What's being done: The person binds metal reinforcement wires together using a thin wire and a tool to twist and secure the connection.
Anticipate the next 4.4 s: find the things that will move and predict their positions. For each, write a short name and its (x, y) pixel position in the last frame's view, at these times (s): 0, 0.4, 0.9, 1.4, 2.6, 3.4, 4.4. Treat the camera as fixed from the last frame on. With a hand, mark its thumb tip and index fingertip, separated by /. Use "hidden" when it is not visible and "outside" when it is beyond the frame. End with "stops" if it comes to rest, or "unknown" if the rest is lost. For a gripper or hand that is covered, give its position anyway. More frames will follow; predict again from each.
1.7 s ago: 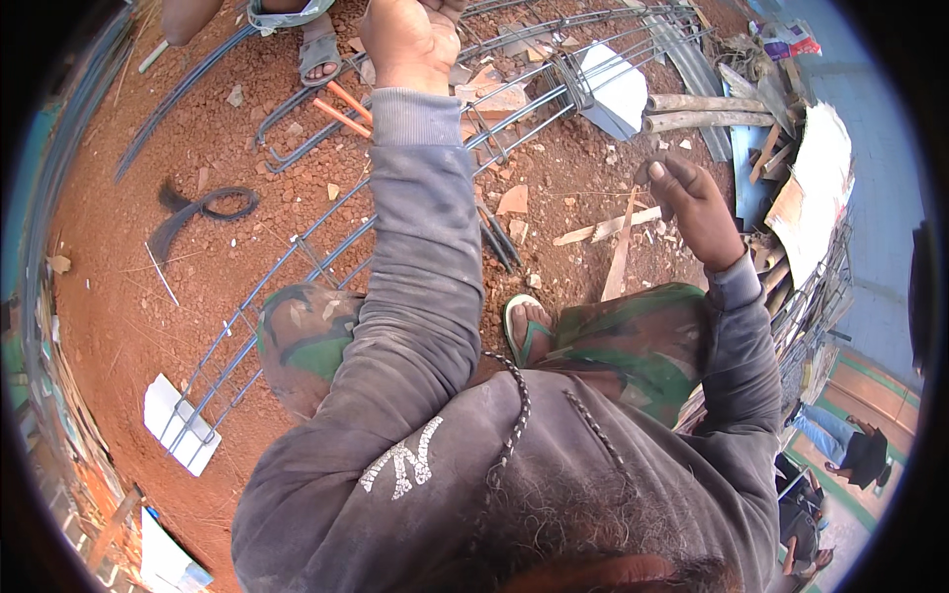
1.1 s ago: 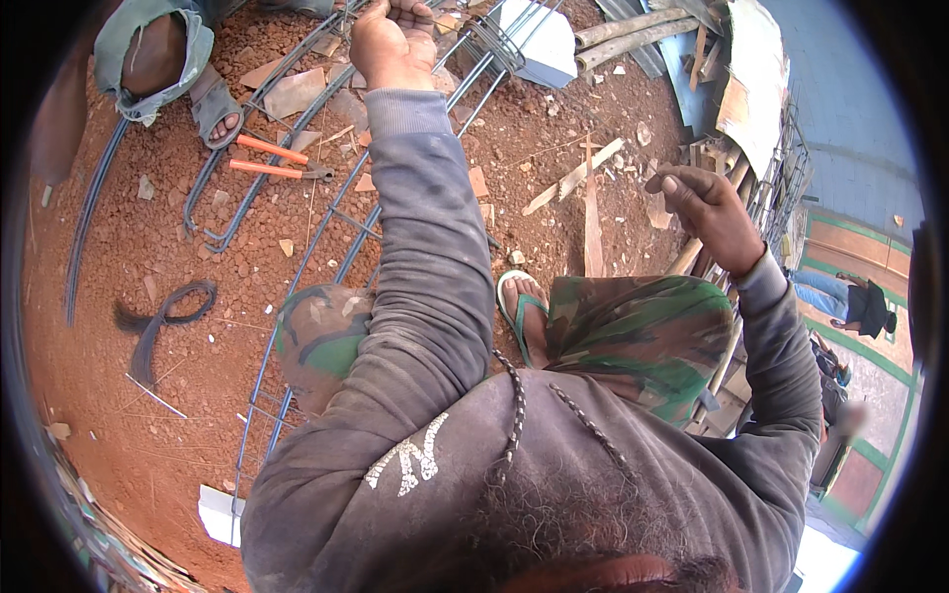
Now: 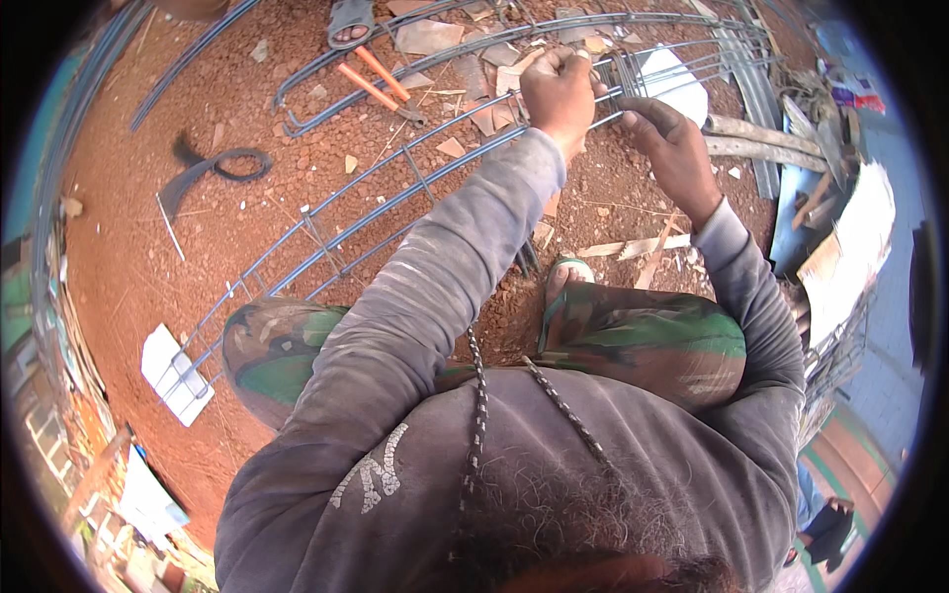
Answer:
thin piece of tie wire: (618, 110) (608, 134) (603, 152) (592, 191) (534, 175) (541, 157) (547, 154)
left hand: (582, 52)/(584, 57) (553, 119)/(556, 124) (541, 161)/(524, 156) (551, 154)/(531, 153) (544, 146)/(530, 151) (550, 145)/(540, 148) (547, 141)/(528, 151)
right hand: (636, 115)/(628, 110) (615, 138)/(606, 143) (616, 154)/(606, 153) (602, 193)/(592, 191) (546, 176)/(550, 181) (551, 168)/(551, 167) (562, 167)/(563, 173)

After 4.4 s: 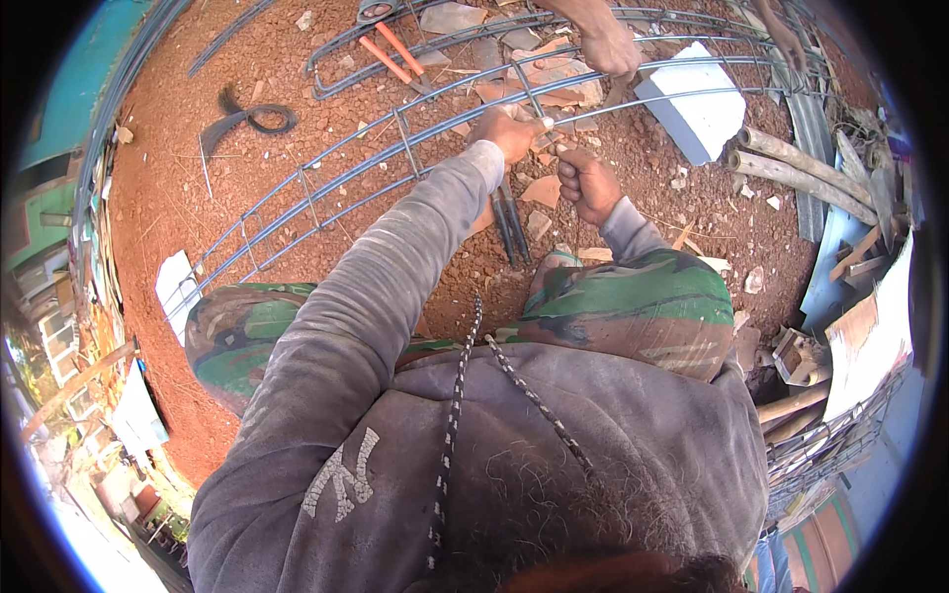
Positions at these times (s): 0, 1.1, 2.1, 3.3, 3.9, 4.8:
dark steel pincers: (507, 219) (507, 219) (507, 219) (507, 219) (505, 197) (587, 141)
thin piece of tie wire: (555, 141) (554, 121) (566, 134) (556, 139) (558, 126) (558, 126)
left hand: (552, 125)/(534, 134) (557, 132)/(543, 130) (555, 136)/(542, 128) (550, 145)/(550, 138) (560, 116)/(562, 126) (569, 119)/(559, 126)
right hand: (564, 153)/(565, 159) (560, 110)/(562, 108) (573, 143)/(570, 143) (569, 144)/(557, 161) (502, 238)/(527, 205) (639, 183)/(624, 144)

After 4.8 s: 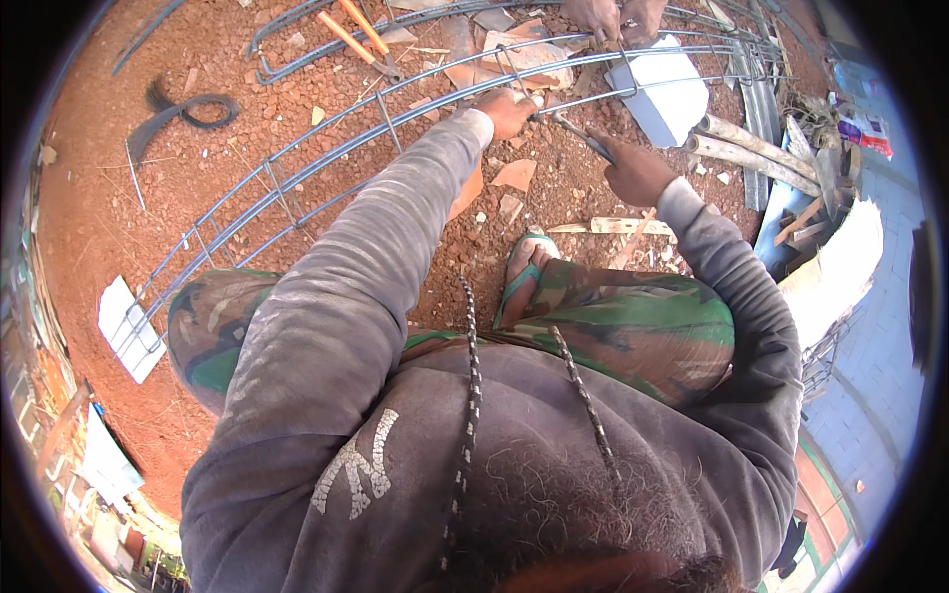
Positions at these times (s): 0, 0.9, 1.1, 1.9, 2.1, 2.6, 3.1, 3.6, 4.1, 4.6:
dark steel pincers: (586, 139) (615, 190) (617, 195) (718, 213) (751, 176) (561, 130) (564, 139) (569, 145) (571, 159) (581, 142)
thin piece of tie wire: (541, 114) hidden hidden hidden hidden (517, 109) (532, 115) stops
left hand: (538, 101)/(522, 106) (539, 100)/(514, 98) (570, 111)/(552, 97) (642, 151)/(640, 145) (662, 196)/(662, 179) (526, 98)/(515, 105) (532, 102)/(515, 107) (537, 102)/(519, 109) stops
right hand: (614, 170)/(598, 131) (632, 212)/(618, 189) (636, 214)/(618, 188) (718, 228)/(705, 216) (741, 189)/(731, 192) (603, 168)/(591, 140) (598, 168)/(587, 138) (592, 169)/(605, 161) (570, 181)/(570, 177) (607, 164)/(622, 166)

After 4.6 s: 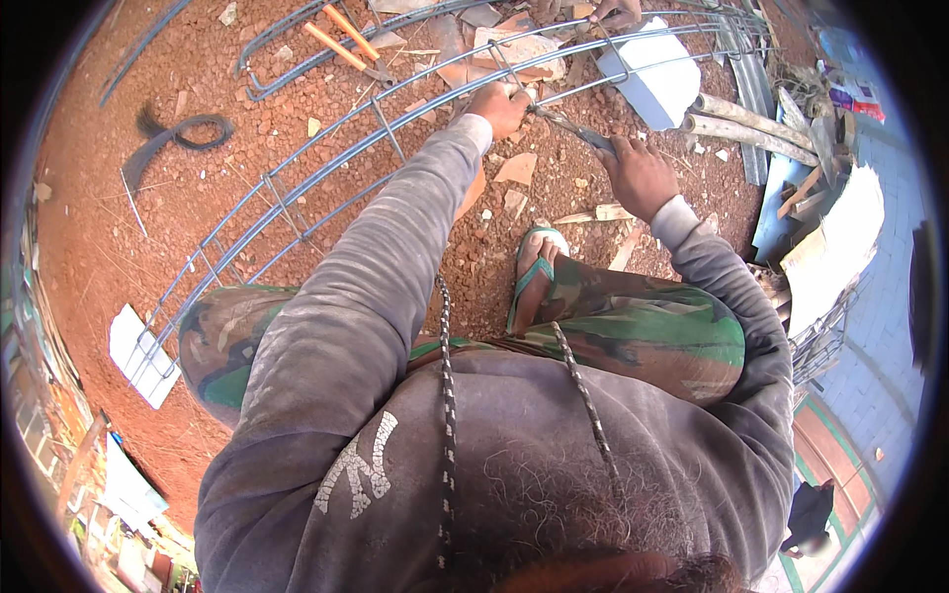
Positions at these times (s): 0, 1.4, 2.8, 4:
right hand: (607, 152)/(622, 153) (570, 162)/(600, 181) (587, 168)/(608, 177) (590, 163)/(600, 153)

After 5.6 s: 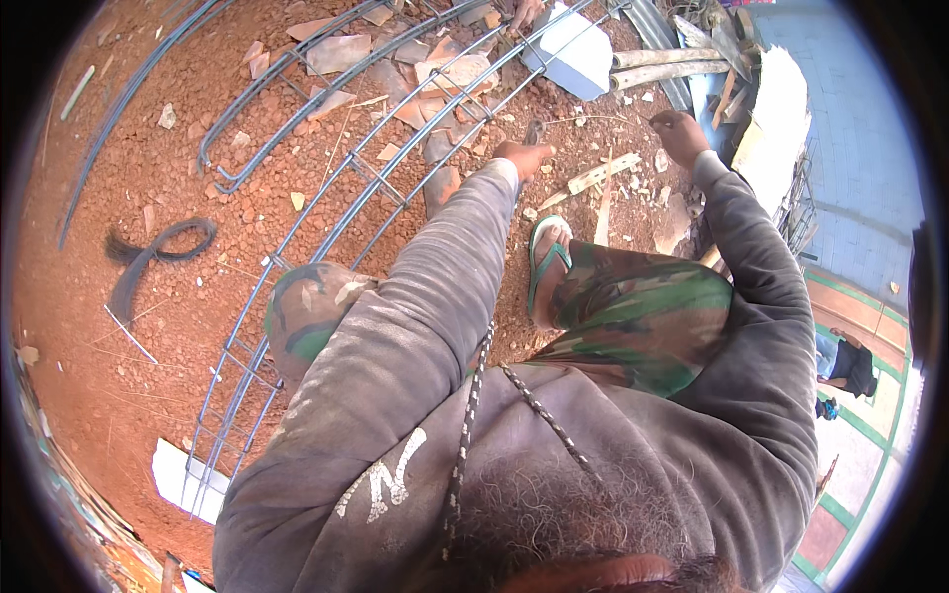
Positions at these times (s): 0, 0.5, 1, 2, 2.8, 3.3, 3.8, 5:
thin piece of tie wire: (645, 120) (562, 105) (552, 103) (521, 91) (501, 77) (507, 70) (497, 55) (505, 60)
left hand: (550, 154)/(535, 163) (517, 130)/(497, 128) (495, 55)/(496, 62) (490, 60)/(473, 65) (495, 58)/(488, 65) (497, 59)/(484, 68) (500, 58)/(487, 67) (502, 58)/(492, 65)
right hand: (656, 121)/(652, 114) (573, 109)/(570, 111) (565, 112)/(554, 105) (535, 94)/(527, 98) (510, 81)/(503, 80) (520, 71)/(515, 72) (505, 46)/(497, 42) (523, 70)/(520, 49)

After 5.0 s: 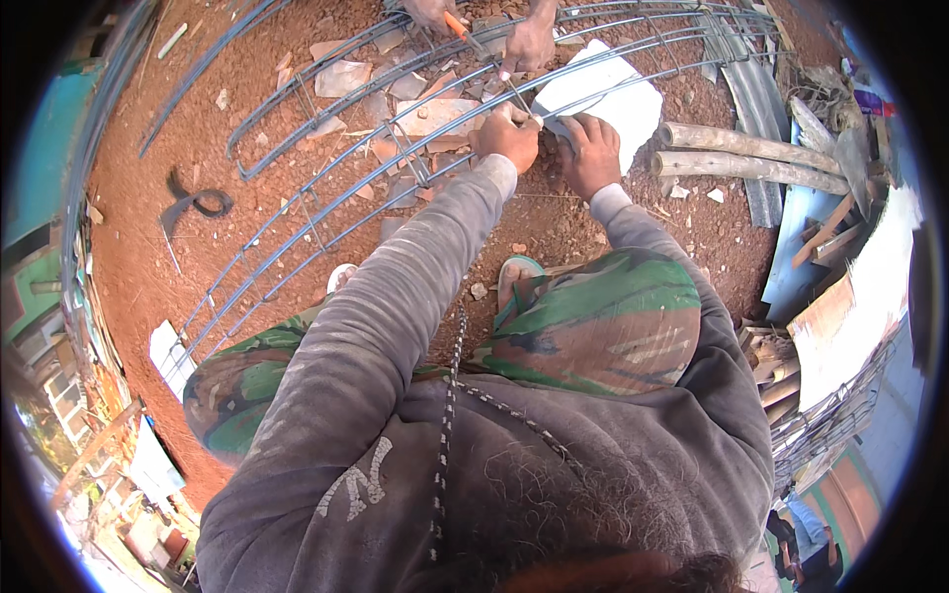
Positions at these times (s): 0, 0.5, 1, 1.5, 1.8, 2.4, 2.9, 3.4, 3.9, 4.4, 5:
dark steel pincers: hidden hidden hidden hidden hidden hidden hidden hidden hidden (444, 240) (518, 222)
thin piece of tie wire: (543, 125) (542, 125) (537, 130) (540, 135) (542, 141) (540, 138) (535, 145) (539, 122) (528, 141) (535, 137) (535, 137)
left hand: (540, 121)/(526, 127) (538, 122)/(523, 127) (540, 128)/(528, 131) (538, 139)/(535, 129) (542, 151)/(542, 134) (541, 153)/(543, 135) (535, 151)/(543, 135) (547, 140)/(545, 130) (533, 141)/(538, 134) (447, 257)/(434, 234) (516, 258)/(499, 238)
right hand: (564, 143)/(565, 115) (565, 141)/(555, 125) (558, 144)/(565, 132) (566, 153)/(564, 145) (571, 157)/(563, 144) (559, 161)/(561, 152) (546, 153)/(546, 147) (553, 114)/(563, 118) (547, 143)/(551, 163) (559, 154)/(524, 188) (499, 231)/(480, 235)

